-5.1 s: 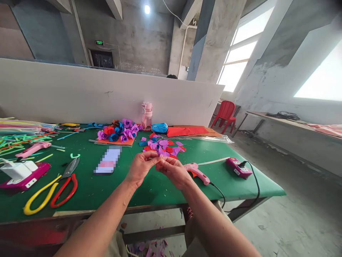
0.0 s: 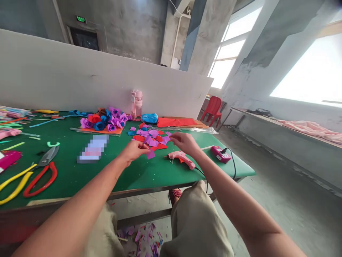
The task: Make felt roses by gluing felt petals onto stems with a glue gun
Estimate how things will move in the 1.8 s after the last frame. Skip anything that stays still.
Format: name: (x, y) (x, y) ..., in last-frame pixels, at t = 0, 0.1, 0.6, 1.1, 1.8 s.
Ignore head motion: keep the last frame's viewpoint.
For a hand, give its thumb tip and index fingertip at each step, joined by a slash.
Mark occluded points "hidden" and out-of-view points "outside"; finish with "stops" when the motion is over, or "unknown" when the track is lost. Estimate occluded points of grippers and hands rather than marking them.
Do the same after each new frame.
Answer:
purple felt petal on a thin stem: (151, 153) (151, 158) (151, 165) stops
pink glue gun with black cord: (181, 157) (181, 157) (181, 154) (178, 144) (163, 155)
left hand: (155, 151)/(150, 152) (156, 156)/(150, 156) (152, 163)/(150, 163) (151, 163)/(150, 163) (149, 163)/(150, 164)
right hand: (172, 140)/(170, 141) (182, 144)/(184, 147) (184, 159)/(188, 158) (181, 146)/(176, 149) (167, 160)/(165, 159)

